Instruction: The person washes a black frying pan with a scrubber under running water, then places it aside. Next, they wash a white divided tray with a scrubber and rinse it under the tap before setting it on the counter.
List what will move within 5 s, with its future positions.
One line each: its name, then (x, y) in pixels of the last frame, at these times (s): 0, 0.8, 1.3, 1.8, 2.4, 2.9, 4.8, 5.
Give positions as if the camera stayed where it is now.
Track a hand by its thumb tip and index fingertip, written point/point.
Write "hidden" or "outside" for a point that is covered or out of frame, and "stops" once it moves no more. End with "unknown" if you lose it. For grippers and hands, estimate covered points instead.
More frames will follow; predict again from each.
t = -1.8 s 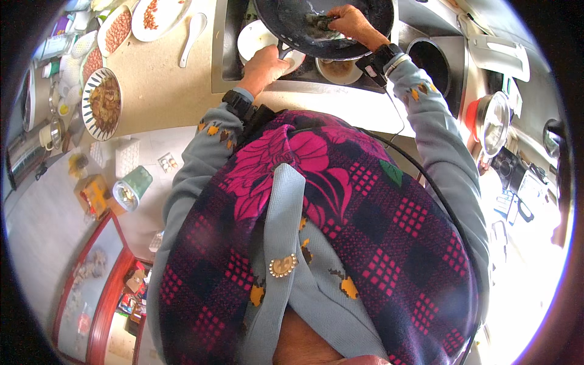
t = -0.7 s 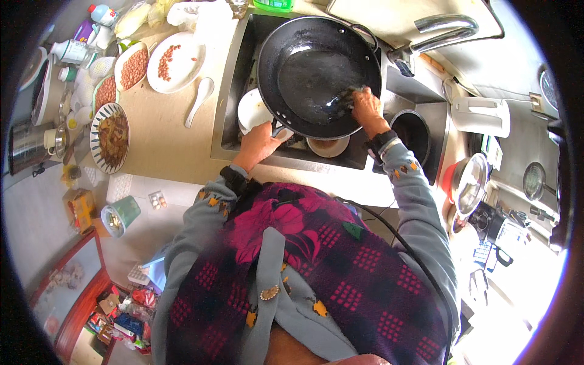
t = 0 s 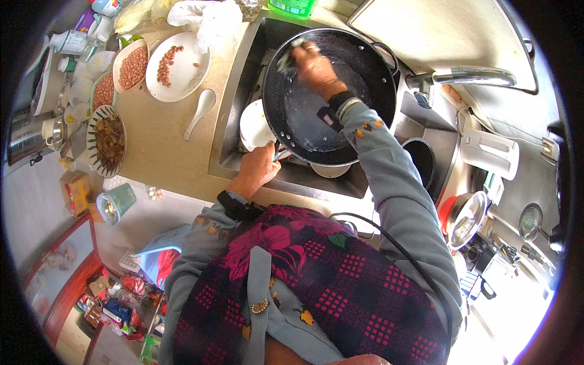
gray-green scrubbing cloth: (289, 57) (362, 70) (354, 121) (310, 130) (315, 44) (348, 63) (361, 99) (356, 77)
left hand: (275, 159)/(269, 151) (279, 155)/(270, 149) (292, 153)/(276, 148) (297, 150)/(282, 146) (277, 156)/(270, 152) (274, 157)/(270, 148) (269, 158)/(265, 150) (267, 160)/(262, 152)
right hand: (301, 62)/(294, 50) (363, 79)/(363, 76) (355, 125)/(359, 122) (302, 121)/(295, 113) (307, 55)/(314, 43) (354, 77)/(356, 69) (366, 98)/(368, 96) (357, 80)/(365, 78)

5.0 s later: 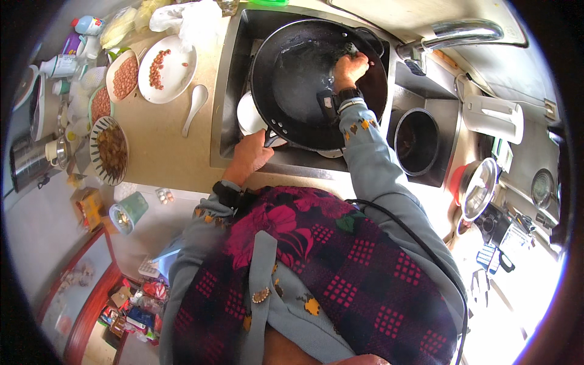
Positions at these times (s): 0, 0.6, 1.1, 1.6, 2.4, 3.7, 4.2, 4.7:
black frying pan with wooden handle: (318, 85) (319, 84) (318, 84) (319, 85) (315, 93) (302, 96) (289, 102) (272, 95)
gray-green scrubbing cloth: (347, 55) (283, 60) (345, 53) (331, 41) (264, 81) (284, 129) (241, 115) (223, 108)
left hand: (268, 147)/(262, 140) (267, 146)/(262, 139) (266, 147)/(261, 139) (267, 147)/(262, 140) (268, 145)/(262, 136) (283, 156)/(281, 152) (270, 195)/(264, 185) (255, 201)/(248, 192)
right hand: (348, 58)/(356, 54) (287, 61)/(288, 52) (361, 46)/(363, 41) (345, 28)/(350, 24) (268, 91)/(259, 84) (295, 137)/(280, 131) (241, 122)/(236, 112) (224, 128)/(214, 113)

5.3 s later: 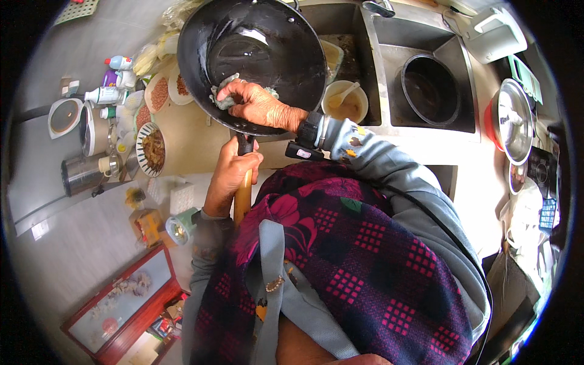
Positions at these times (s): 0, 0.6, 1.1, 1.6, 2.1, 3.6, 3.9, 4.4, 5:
black frying pan with wooden handle: (252, 66) (278, 63) (289, 48) (285, 49) (288, 51) (294, 52) (295, 51) (293, 46) (293, 46)
gray-green scrubbing cloth: (226, 94) (259, 91) (271, 77) (281, 66) (323, 48) (330, 92) (277, 76) (284, 44) (286, 41)
left hand: (259, 155)/(255, 149) (276, 139)/(279, 134) (285, 117)/(290, 113) (290, 116)/(290, 114) (293, 116)/(294, 114) stops
right hand: (233, 112)/(221, 101) (263, 107)/(252, 99) (276, 89)/(265, 83) (285, 77)/(273, 75) (315, 45)/(310, 38) (312, 86)/(306, 86) (266, 66)/(262, 63) (278, 30)/(279, 23) (281, 27)/(278, 19)

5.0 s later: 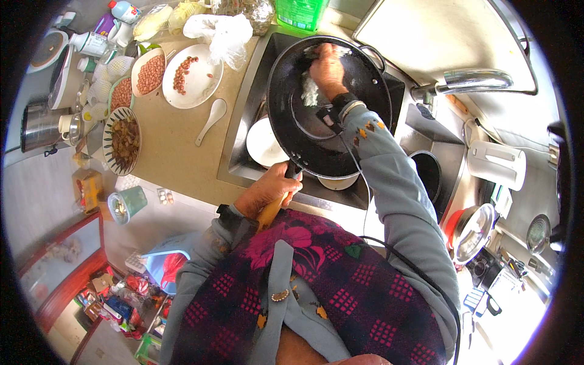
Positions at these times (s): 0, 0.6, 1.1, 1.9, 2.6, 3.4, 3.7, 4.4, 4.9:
gray-green scrubbing cloth: (314, 78) (308, 56) (308, 85) (308, 130) (283, 120) (303, 104) (350, 97) (313, 164) (328, 72)
right hand: (318, 61)/(320, 51) (308, 67)/(307, 55) (336, 91)/(334, 80) (311, 116)/(302, 109) (287, 130)/(276, 120) (310, 129)/(297, 119) (349, 113)/(344, 103) (299, 142)/(293, 139) (337, 52)/(344, 45)

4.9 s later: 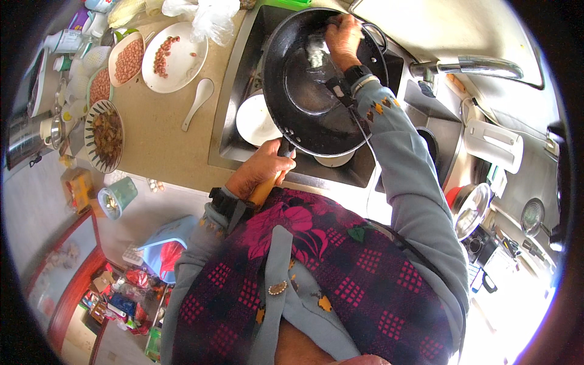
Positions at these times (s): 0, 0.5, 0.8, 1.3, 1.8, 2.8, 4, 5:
black frying pan with wooden handle: (325, 82) (331, 84) (331, 85) (330, 88) (331, 88) (330, 91) (332, 92) (287, 75)
gray-green scrubbing cloth: (321, 46) (347, 87) (312, 113) (339, 76) (320, 87) (368, 108) (364, 120) (349, 126)
left hand: (296, 162)/(293, 157) (296, 159)/(295, 153) (295, 157)/(295, 153) (294, 157)/(294, 153) (296, 156)/(294, 154) (294, 156)/(294, 150) (293, 157)/(289, 151) (242, 165)/(238, 156)
right hand: (331, 25)/(338, 18) (351, 80)/(358, 73) (319, 109)/(324, 104) (354, 65)/(353, 61) (324, 83)/(350, 66) (375, 97)/(372, 83) (370, 96)/(370, 104) (352, 117)/(357, 109)

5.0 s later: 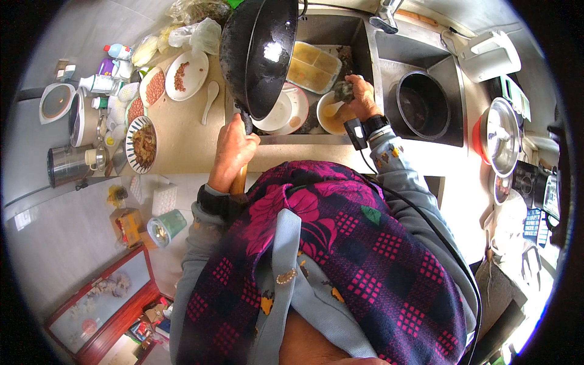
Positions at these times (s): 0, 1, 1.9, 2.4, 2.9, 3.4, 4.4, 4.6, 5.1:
black frying pan with wooden handle: (260, 55) (295, 51) (301, 56) stops
gray-green scrubbing cloth: (344, 91) (373, 35) (379, 44) (380, 45) (376, 48) (325, 67) (262, 55) (280, 66) (329, 79)
left hand: (248, 133)/(243, 126) (282, 119)/(283, 115) (291, 119)/(292, 117) (291, 122)/(293, 118) stops
right hand: (341, 81)/(346, 75) (371, 28)/(382, 17) (379, 27)/(382, 27) (382, 29)/(383, 29) (372, 38)/(388, 28) (329, 75)/(341, 64) (266, 58)/(259, 46) (286, 45)/(280, 38) (339, 71)/(337, 65)

